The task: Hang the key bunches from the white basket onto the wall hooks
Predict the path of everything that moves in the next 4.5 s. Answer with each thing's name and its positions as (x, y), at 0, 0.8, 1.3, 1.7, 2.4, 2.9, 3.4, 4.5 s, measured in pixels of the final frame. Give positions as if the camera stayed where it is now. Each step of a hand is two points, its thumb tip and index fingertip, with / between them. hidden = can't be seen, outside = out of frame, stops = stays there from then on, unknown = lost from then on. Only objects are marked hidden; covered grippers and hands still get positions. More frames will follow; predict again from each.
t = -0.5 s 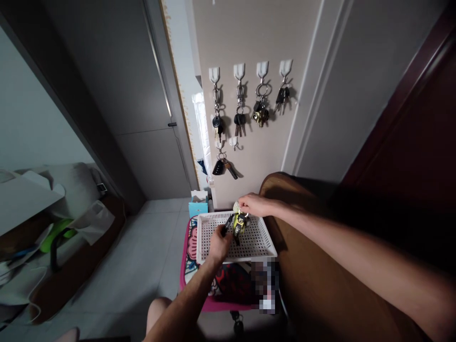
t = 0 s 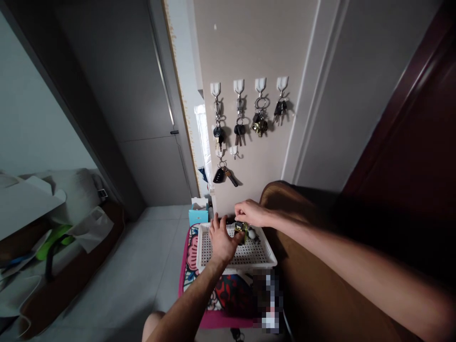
key bunch with yellow tag and pale charm: (244, 233) (239, 212) (238, 206) (236, 175) (235, 178) stops
black and silver keys on metal clip: (219, 128) (219, 128) (219, 128) (219, 128) (219, 128) (219, 128) (219, 128) (212, 83)
dark key bunch on metal clip: (239, 124) (239, 124) (239, 124) (239, 124) (239, 124) (239, 124) (239, 124) (233, 87)
left hand: (241, 235)/(228, 217) (227, 214)/(229, 208) (230, 215)/(229, 200) (233, 181)/(232, 169) (231, 201)/(229, 187) (236, 260)/(237, 260) (232, 235)/(235, 233) (212, 78)/(216, 84)
right hand: (236, 219)/(238, 220) (243, 200)/(241, 203) (239, 193)/(238, 196) (236, 157)/(235, 159) (241, 162)/(239, 161) (251, 232)/(245, 230) (244, 195)/(240, 197) (239, 73)/(234, 83)

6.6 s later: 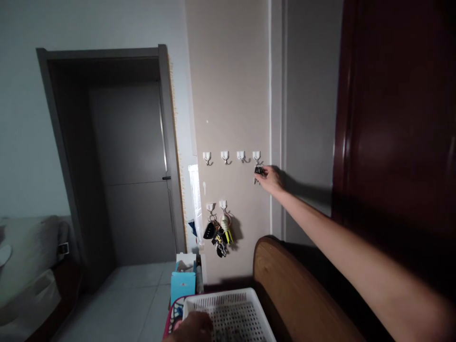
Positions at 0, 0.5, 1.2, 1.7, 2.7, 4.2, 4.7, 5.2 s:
key bunch with yellow tag and pale charm: (224, 235) (224, 235) (223, 235) (226, 226) (235, 323) (235, 334) (231, 335) (241, 336)
black car fob with strap: (211, 229) (211, 229) (209, 229) (213, 229) (214, 220) (210, 323) hidden hidden
small bunch of black-headed keys: (259, 173) (255, 152) hidden hidden hidden hidden hidden hidden
left hand: (203, 340)/(208, 333) (200, 331)/(207, 324) (210, 236)/(203, 229) (216, 236)/(210, 232) (208, 221)/(210, 223) outside/(210, 330) outside/(229, 317) (230, 322)/(232, 322)
right hand: (255, 176)/(259, 169) (255, 150)/(253, 151) (226, 227)/(227, 224) (228, 207)/(226, 210) (232, 290)/(231, 298) (245, 329)/(240, 323) outside/(241, 330) (241, 317)/(238, 318)

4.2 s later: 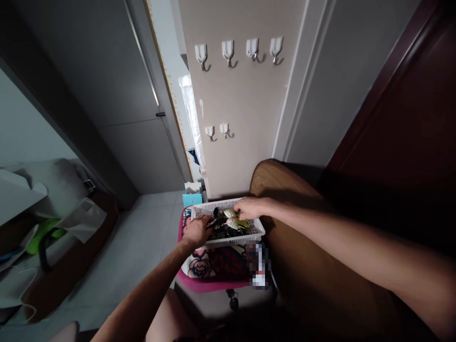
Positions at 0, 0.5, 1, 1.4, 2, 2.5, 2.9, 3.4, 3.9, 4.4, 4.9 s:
key bunch with yellow tag and pale charm: (234, 221) (231, 222) (239, 222) (233, 216) (231, 204) (235, 203) (236, 208) (237, 216) stops
black and silver keys on metal clip: hidden hidden hidden hidden hidden hidden hidden hidden (226, 203) (228, 191) (223, 188)
left hand: (211, 231)/(214, 222) (230, 226)/(229, 214) (229, 217)/(231, 217) (233, 202)/(233, 204) (231, 191)/(231, 192) (229, 188)/(230, 183) (212, 233)/(219, 227) (209, 227)/(212, 225) (229, 211)/(228, 203) (226, 204)/(227, 197) (222, 197)/(211, 184)
right hand: (241, 219)/(238, 217) (240, 230)/(238, 221) (239, 213)/(236, 214) (239, 206)/(238, 210) (237, 191)/(234, 193) (240, 192)/(238, 195) (236, 223)/(235, 225) (239, 226)/(236, 229) (225, 197)/(228, 199) (229, 182)/(230, 184) (230, 181)/(231, 182)

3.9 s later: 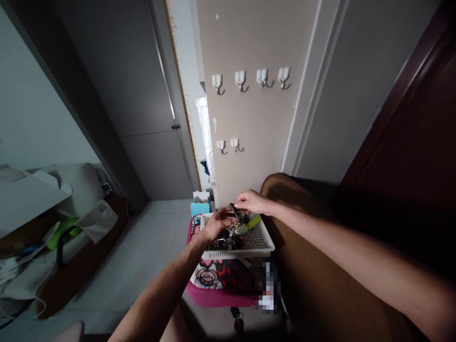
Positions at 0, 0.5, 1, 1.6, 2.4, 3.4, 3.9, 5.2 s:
black and silver keys on metal clip: (234, 213) (236, 202) (232, 198) (229, 196) (229, 198) (220, 119) stops
left hand: (236, 221)/(236, 213) (234, 214)/(235, 208) (230, 207)/(220, 193) (229, 186)/(227, 173) (231, 178)/(229, 169) (217, 142)/(218, 133) (214, 202)/(216, 197) (222, 217)/(222, 221)
right hand: (234, 207)/(236, 210) (238, 193)/(239, 195) (239, 192)/(240, 193) (226, 199)/(224, 202) (230, 190)/(226, 193) (218, 107)/(216, 112) (229, 186)/(224, 183) (238, 224)/(241, 225)

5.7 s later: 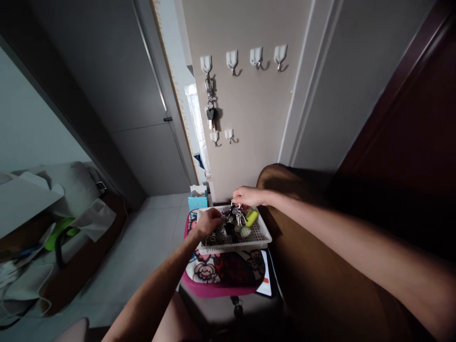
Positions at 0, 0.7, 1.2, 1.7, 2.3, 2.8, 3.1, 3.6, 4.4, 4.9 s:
black car fob with strap: (214, 226) (214, 226) (214, 226) (214, 226) (214, 226) (214, 226) (214, 226) (217, 223) (222, 219) (224, 210)
dark key bunch on metal clip: (237, 213) (232, 212) (228, 198) (229, 183) (236, 108) stops
small bunch of black-headed keys: hidden hidden hidden hidden hidden hidden hidden hidden (239, 220) (235, 210)
left hand: (221, 220)/(222, 218) (228, 209)/(232, 205) (227, 189)/(228, 193) (223, 164)/(228, 167) (226, 115)/(229, 101) (223, 133)/(224, 121) (220, 193)/(223, 187) (218, 233)/(223, 219) (222, 224)/(225, 219) (225, 212)/(228, 208)
right hand: (233, 203)/(237, 206) (230, 202)/(229, 204) (228, 198)/(224, 198) (226, 175)/(226, 180) (232, 84)/(229, 91) unknown

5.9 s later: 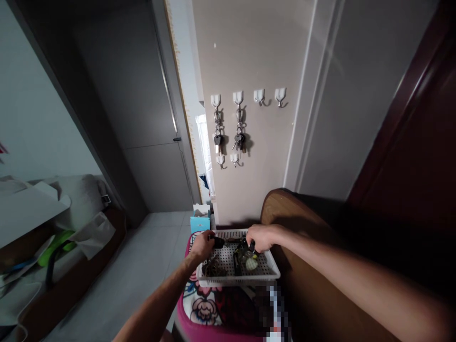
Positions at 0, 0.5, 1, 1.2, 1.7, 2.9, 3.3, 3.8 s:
black car fob with strap: (219, 242) (228, 256) stops
small bunch of black-headed keys: (251, 245) (242, 233) (236, 223) (234, 223) (232, 222) (236, 214) (237, 209) (238, 206)
left hand: (211, 243)/(216, 237) (233, 250)/(235, 236) (233, 219)/(233, 225) (230, 218)/(230, 224) (230, 216)/(226, 212) (235, 213)/(236, 207) (234, 216)/(235, 208) (236, 206)/(233, 202)
right hand: (260, 250)/(251, 251) (247, 237)/(247, 238) (238, 217)/(240, 222) (240, 222)/(238, 223) (235, 219)/(237, 224) (240, 211)/(233, 208) (240, 204)/(237, 206) (241, 206)/(242, 201)

